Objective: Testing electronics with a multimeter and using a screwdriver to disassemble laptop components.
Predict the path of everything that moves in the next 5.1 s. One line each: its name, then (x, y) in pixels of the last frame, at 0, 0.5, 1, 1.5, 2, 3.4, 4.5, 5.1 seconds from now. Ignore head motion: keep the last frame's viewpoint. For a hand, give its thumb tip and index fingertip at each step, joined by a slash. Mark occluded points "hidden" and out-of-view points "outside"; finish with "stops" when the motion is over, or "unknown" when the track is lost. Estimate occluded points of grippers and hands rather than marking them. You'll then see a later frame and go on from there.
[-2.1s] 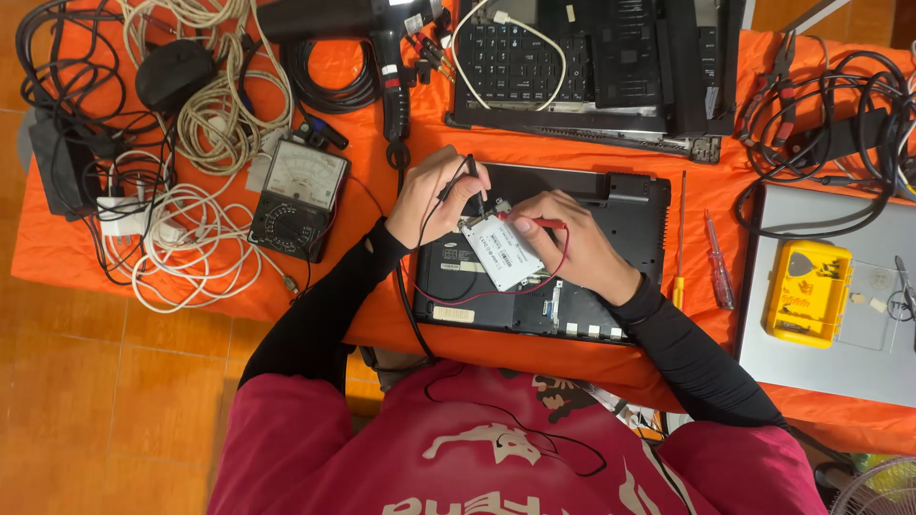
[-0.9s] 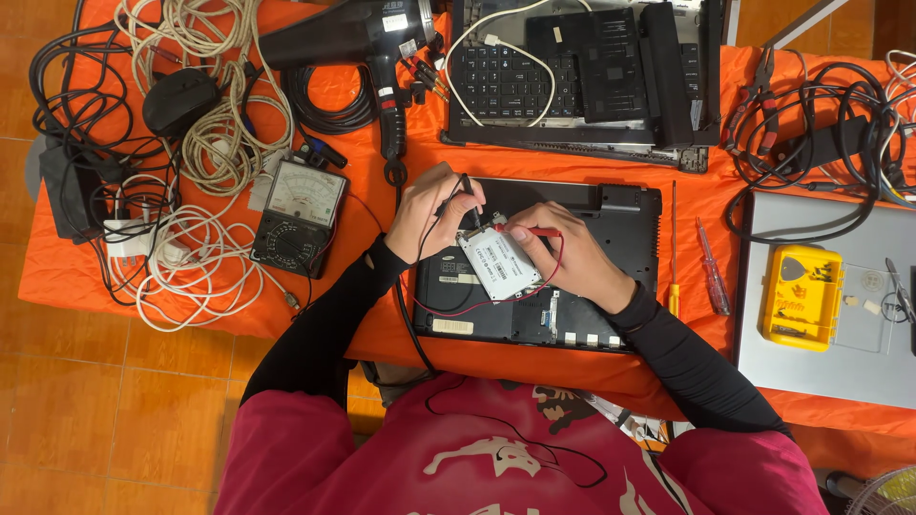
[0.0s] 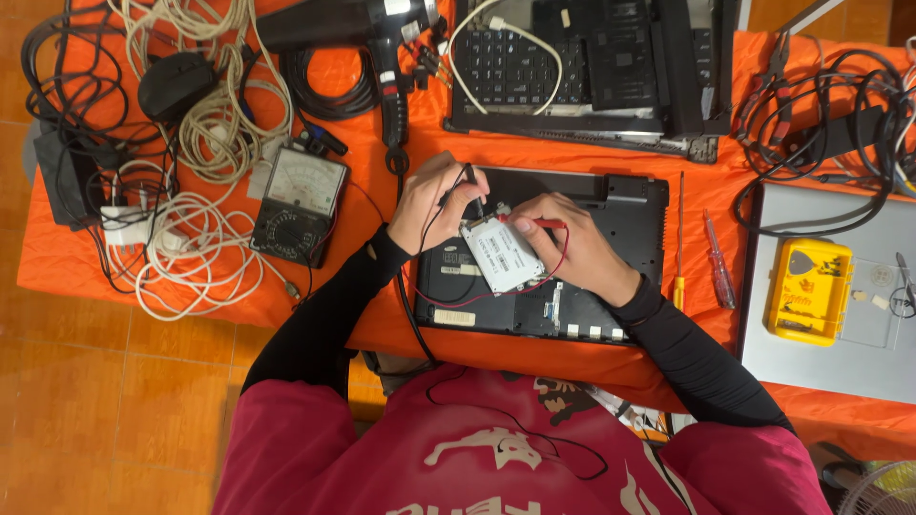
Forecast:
black multimeter probe: (472, 183) (475, 186) (475, 188) (476, 191) (482, 190) (481, 189) (482, 189) (482, 204)
red multimeter probe: (532, 222) (535, 224) (534, 226) (535, 227) (548, 211) (543, 215) (544, 216) (549, 234)
left hand: (480, 186)/(479, 184) (483, 189)/(479, 189) (486, 192)/(480, 191) (484, 193)/(479, 195) (485, 195)/(481, 197) (491, 197)/(480, 194) (487, 194)/(485, 193) (485, 208)/(484, 211)
right hand: (520, 226)/(519, 222) (516, 226)/(517, 223) (515, 230)/(518, 227) (517, 230)/(519, 227) (535, 207)/(534, 214) (532, 211)/(531, 214) (532, 218)/(526, 220) (535, 234)/(533, 232)

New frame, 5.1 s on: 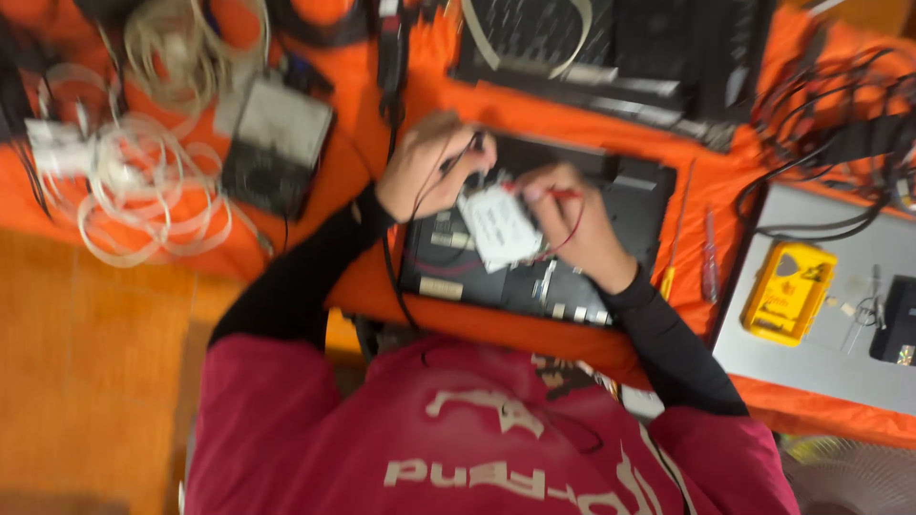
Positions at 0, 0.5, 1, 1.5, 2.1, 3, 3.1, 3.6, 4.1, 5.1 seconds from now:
black multimeter probe: (478, 150) (485, 148) (484, 151) (480, 147) (477, 140) (474, 136) (473, 135) (469, 125) (472, 129) (456, 126)
red multimeter probe: (547, 192) (540, 193) (534, 199) (531, 200) (532, 196) (533, 189) (530, 189) (528, 186) (526, 187) (546, 185)
left hand: (481, 155)/(480, 159) (493, 159)/(485, 154) (492, 159)/(481, 158) (486, 161)/(476, 158) (481, 155)/(477, 153) (483, 142)/(476, 147) (480, 144)/(475, 147) (475, 133)/(473, 136) (479, 138)/(476, 138) (467, 135)/(465, 138)
right hand: (532, 190)/(530, 188) (527, 186)/(527, 186) (519, 195)/(521, 194) (513, 195)/(515, 195) (512, 194)/(514, 191) (515, 190)/(514, 189) (513, 192)/(516, 190) (508, 184)/(508, 183) (508, 184)/(509, 184) (535, 184)/(531, 178)

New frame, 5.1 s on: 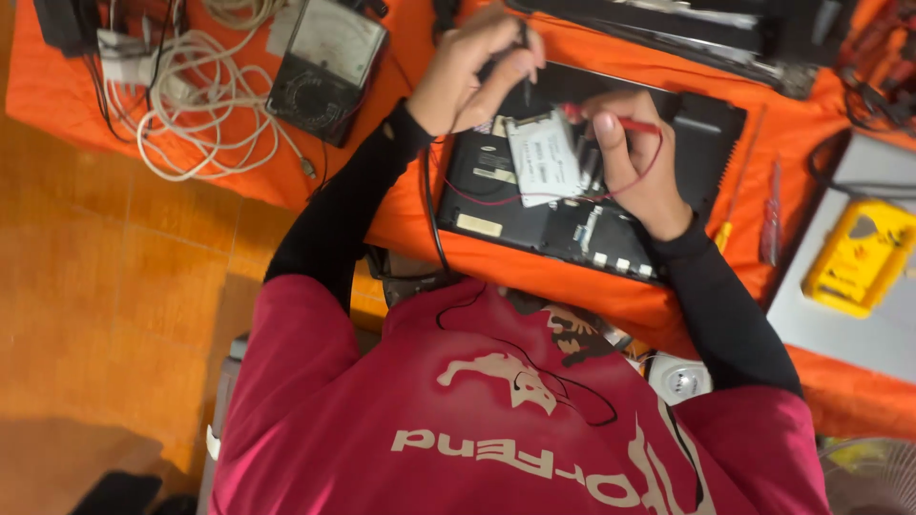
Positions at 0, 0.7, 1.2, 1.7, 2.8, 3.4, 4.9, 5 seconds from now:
black multimeter probe: (524, 51) (535, 268) (543, 239) (509, 243) (526, 286) (580, 172) (598, 182) (600, 182)
red multimeter probe: (613, 120) (584, 235) (558, 234) (516, 248) (536, 312) (624, 245) (607, 250) (607, 249)
left hand: (535, 61)/(532, 66) (551, 250)/(570, 250) (509, 226)/(549, 230) (517, 249)/(512, 251) (529, 297)/(544, 295) (600, 193)/(611, 161) (600, 195)/(641, 162) (599, 194)/(641, 164)
right hand: (601, 118)/(596, 114) (559, 244)/(573, 203) (538, 247)/(589, 198) (527, 266)/(529, 220) (538, 297)/(567, 270) (608, 242)/(616, 227) (595, 240)/(595, 235) (597, 238)/(595, 235)

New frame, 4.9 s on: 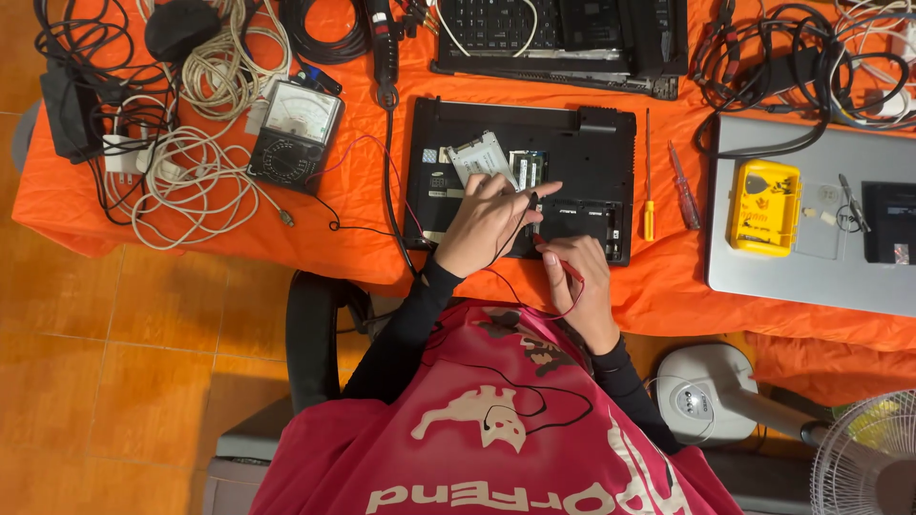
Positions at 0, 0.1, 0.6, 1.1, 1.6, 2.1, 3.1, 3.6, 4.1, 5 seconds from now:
black multimeter probe: (532, 203) (534, 204) (552, 193) (554, 193) (552, 185) (553, 193) (548, 200) (542, 200) (544, 196) (540, 192)
left hand: (539, 215)/(558, 178) (539, 216)/(559, 180) (553, 210)/(557, 187) (553, 209)/(554, 195) (553, 198)/(555, 182) (556, 208)/(561, 185) (546, 210)/(544, 203) (549, 212)/(557, 194) (548, 206)/(558, 191) (541, 203)/(552, 187)

